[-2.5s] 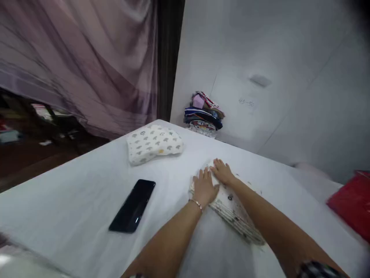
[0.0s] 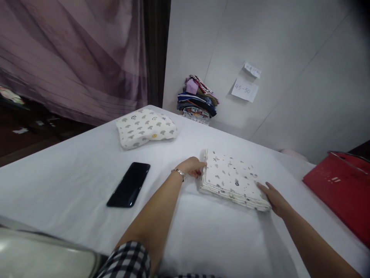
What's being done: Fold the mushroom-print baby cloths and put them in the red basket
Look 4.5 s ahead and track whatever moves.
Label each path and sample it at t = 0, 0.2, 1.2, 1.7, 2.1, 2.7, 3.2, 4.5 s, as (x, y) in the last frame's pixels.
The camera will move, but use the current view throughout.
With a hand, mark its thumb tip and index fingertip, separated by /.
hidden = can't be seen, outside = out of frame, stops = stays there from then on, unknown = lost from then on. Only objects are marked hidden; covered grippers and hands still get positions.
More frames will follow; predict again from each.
left hand: (208, 166)/(202, 171) (207, 164)/(200, 167) (205, 161)/(205, 167) (202, 166)/(204, 167) (201, 156)/(202, 160) (214, 170)/(213, 161) (215, 169)/(211, 159) (215, 163)/(212, 161)
right hand: (257, 183)/(265, 184) (257, 185)/(266, 184) (204, 169)/(206, 160) (202, 159)/(206, 152) (201, 176)/(205, 164) (238, 177)/(241, 169) (259, 179)/(260, 177) (256, 181)/(248, 183)

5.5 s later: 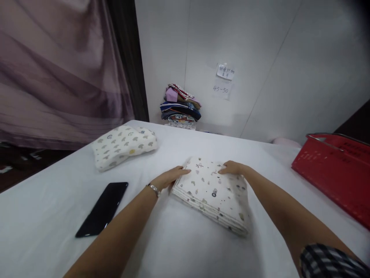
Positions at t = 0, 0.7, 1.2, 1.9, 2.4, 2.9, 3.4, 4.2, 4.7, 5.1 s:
folded white mushroom-print baby cloth: (213, 191) (228, 201) (233, 205) (232, 204) (234, 207) (232, 207) (229, 213) (233, 211) stops
left hand: (189, 170)/(188, 170) (190, 175)/(195, 177) (200, 177)/(202, 180) (210, 191)/(193, 180) (214, 195)/(210, 186) (215, 206)/(207, 191) (210, 202)/(212, 200) (208, 199)/(211, 199) stops
right hand: (220, 173)/(221, 167) (243, 187)/(241, 188) (249, 194)/(244, 190) (241, 184)/(241, 176) (240, 184)/(240, 177) (240, 185)/(241, 179) (222, 189)/(223, 189) (211, 200)/(213, 202) stops

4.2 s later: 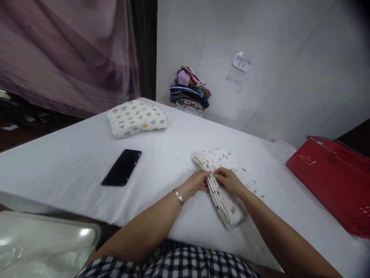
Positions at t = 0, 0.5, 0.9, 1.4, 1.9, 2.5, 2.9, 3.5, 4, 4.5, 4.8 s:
right hand: (213, 175)/(215, 177) (213, 175)/(215, 178) (212, 175)/(213, 178) (213, 173)/(213, 177) (213, 175)/(212, 175) (212, 176)/(210, 176) (213, 176)/(210, 175) (216, 177)/(212, 174) (211, 177)/(210, 169) stops

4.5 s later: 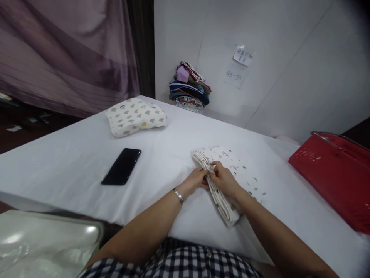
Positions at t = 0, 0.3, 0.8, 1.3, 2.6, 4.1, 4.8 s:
folded white mushroom-print baby cloth: (233, 181) (233, 181) (233, 182) (233, 181) (233, 182) (231, 180) (225, 184)
right hand: (212, 174)/(210, 166) (211, 177)/(210, 166) (216, 175)/(213, 166) (216, 175)/(209, 172) (213, 178)/(211, 172) (215, 182)/(210, 181) (200, 157)/(204, 160)

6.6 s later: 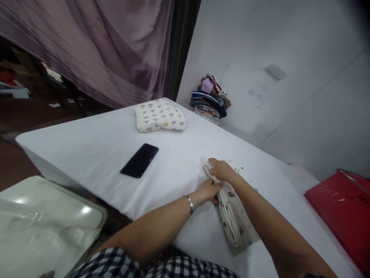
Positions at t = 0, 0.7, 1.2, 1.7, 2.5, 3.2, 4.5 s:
right hand: (213, 170)/(210, 161) (213, 172)/(210, 165) (211, 171)/(208, 159) (215, 170)/(210, 168) (227, 178)/(227, 169) (242, 176)/(242, 170) (255, 190)/(247, 189)

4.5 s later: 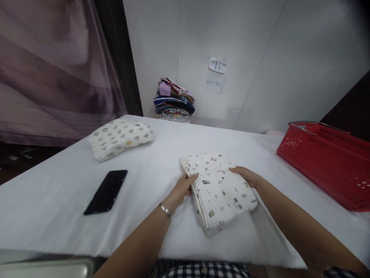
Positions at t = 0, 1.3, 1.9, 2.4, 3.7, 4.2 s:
folded white mushroom-print baby cloth: (219, 188) (220, 172) (215, 162) (216, 161) (212, 162) (210, 163)
left hand: (197, 175)/(197, 175) (198, 153)/(191, 147) (198, 155)/(189, 153) (191, 163)/(186, 162) (197, 157)/(191, 156) (201, 148)/(199, 155)
right hand: (229, 171)/(224, 172) (239, 159)/(238, 151) (230, 161)/(234, 155) (202, 181)/(198, 172) (227, 161)/(225, 157) (226, 152)/(225, 155)

